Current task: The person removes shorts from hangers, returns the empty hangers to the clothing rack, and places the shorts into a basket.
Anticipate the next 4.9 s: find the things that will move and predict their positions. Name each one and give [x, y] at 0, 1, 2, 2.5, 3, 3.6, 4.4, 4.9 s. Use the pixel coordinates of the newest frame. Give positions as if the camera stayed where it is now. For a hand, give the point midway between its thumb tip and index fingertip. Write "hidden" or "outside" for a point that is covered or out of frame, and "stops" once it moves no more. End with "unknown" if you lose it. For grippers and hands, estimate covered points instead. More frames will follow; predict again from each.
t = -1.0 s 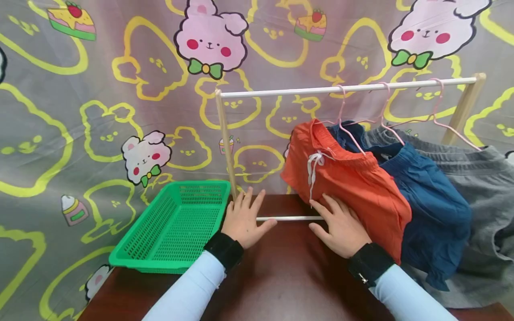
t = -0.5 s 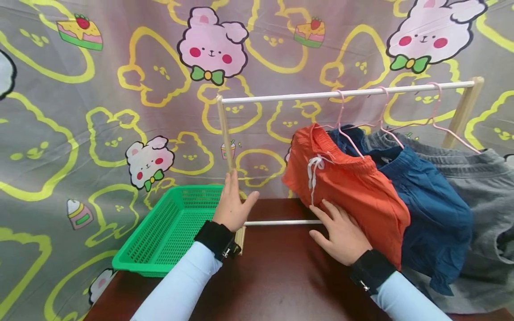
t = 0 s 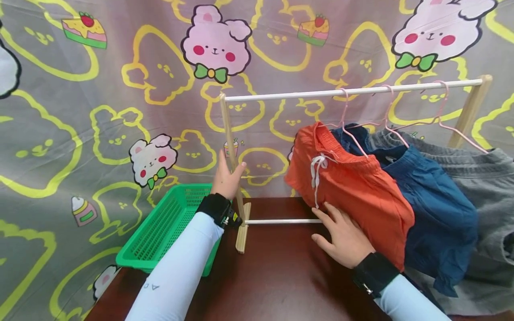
right hand: [312, 225] [308, 227] [310, 217] [334, 188] [362, 166] [376, 162] [387, 152] [387, 148]

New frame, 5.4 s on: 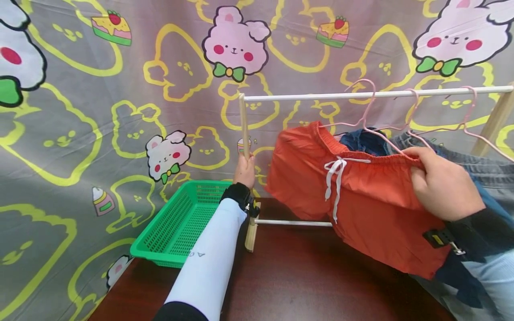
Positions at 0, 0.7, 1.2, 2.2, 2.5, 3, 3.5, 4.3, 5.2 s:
orange shorts with white drawstring: [358, 194] [358, 212] [354, 221] [350, 229] [347, 229] [347, 229] [348, 231] [343, 233] [343, 237]
pink wire hanger: [364, 136] [355, 154] [349, 165] [348, 178] [344, 180] [339, 181] [339, 182] [332, 184] [332, 186]
left hand: [252, 156] [252, 156] [252, 156] [252, 156] [253, 157] [248, 155] [256, 166] [287, 195] [295, 195]
right hand: [411, 159] [408, 173] [403, 178] [397, 188] [392, 191] [389, 192] [390, 193] [380, 194] [376, 193]

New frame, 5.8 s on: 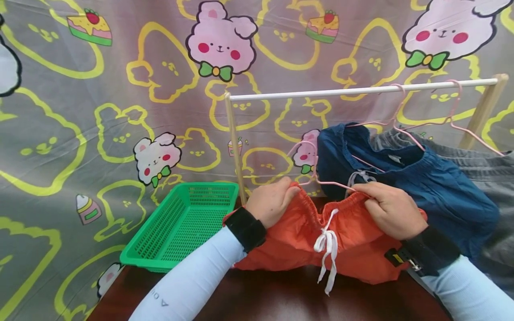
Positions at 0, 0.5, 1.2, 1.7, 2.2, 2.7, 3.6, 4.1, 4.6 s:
orange shorts with white drawstring: [325, 239] [325, 237] [323, 236] [321, 236] [314, 237] [309, 236] [302, 232] [296, 230] [294, 233]
pink wire hanger: [318, 187] [318, 188] [312, 189] [308, 190] [301, 188] [294, 186] [285, 181] [278, 176] [279, 177]
left hand: [293, 193] [300, 192] [304, 193] [300, 194] [289, 191] [283, 189] [271, 183] [262, 180] [265, 179]
right hand: [359, 192] [357, 194] [353, 199] [362, 205] [374, 205] [380, 204] [383, 210] [380, 214] [370, 219]

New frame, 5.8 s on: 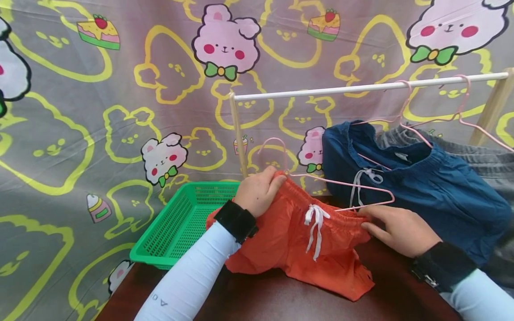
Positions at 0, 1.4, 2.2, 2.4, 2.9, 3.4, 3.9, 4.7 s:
orange shorts with white drawstring: [297, 237] [288, 244] [287, 250] [285, 251] [284, 255] stops
pink wire hanger: [294, 182] [296, 192] [297, 196] [298, 199] [304, 200] [313, 197] [316, 197] [320, 195]
left hand: [279, 180] [283, 187] [275, 195] [270, 199] [259, 208] [252, 210] [244, 217] [245, 213]
right hand: [360, 222] [360, 201] [367, 201] [370, 201] [377, 201] [387, 200] [389, 200] [396, 196]

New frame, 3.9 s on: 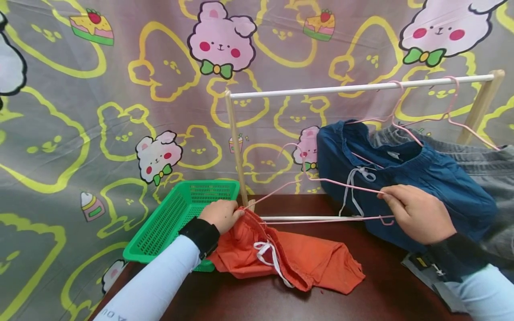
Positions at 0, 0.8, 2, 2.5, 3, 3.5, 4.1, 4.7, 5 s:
pink wire hanger: [311, 194] [315, 193] [331, 143] [322, 147] stops
left hand: [240, 215] [241, 211] [247, 204] [247, 204] [243, 202] [226, 203] [190, 213] [170, 225] [171, 225]
right hand: [382, 196] [389, 193] [393, 161] [378, 171] [376, 187] [369, 199] [363, 205] [359, 206] [355, 207]

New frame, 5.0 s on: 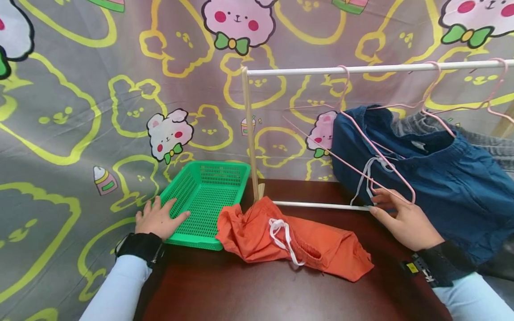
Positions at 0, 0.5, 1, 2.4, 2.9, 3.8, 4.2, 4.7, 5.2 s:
orange shorts with white drawstring: [292, 239] [292, 239] [292, 239] [292, 239] [274, 237] [277, 235] [267, 229] [248, 211] [225, 193]
right hand: [372, 200] [360, 204] [336, 209] [273, 241] [278, 245] [285, 217] [276, 201] [259, 175] [237, 151]

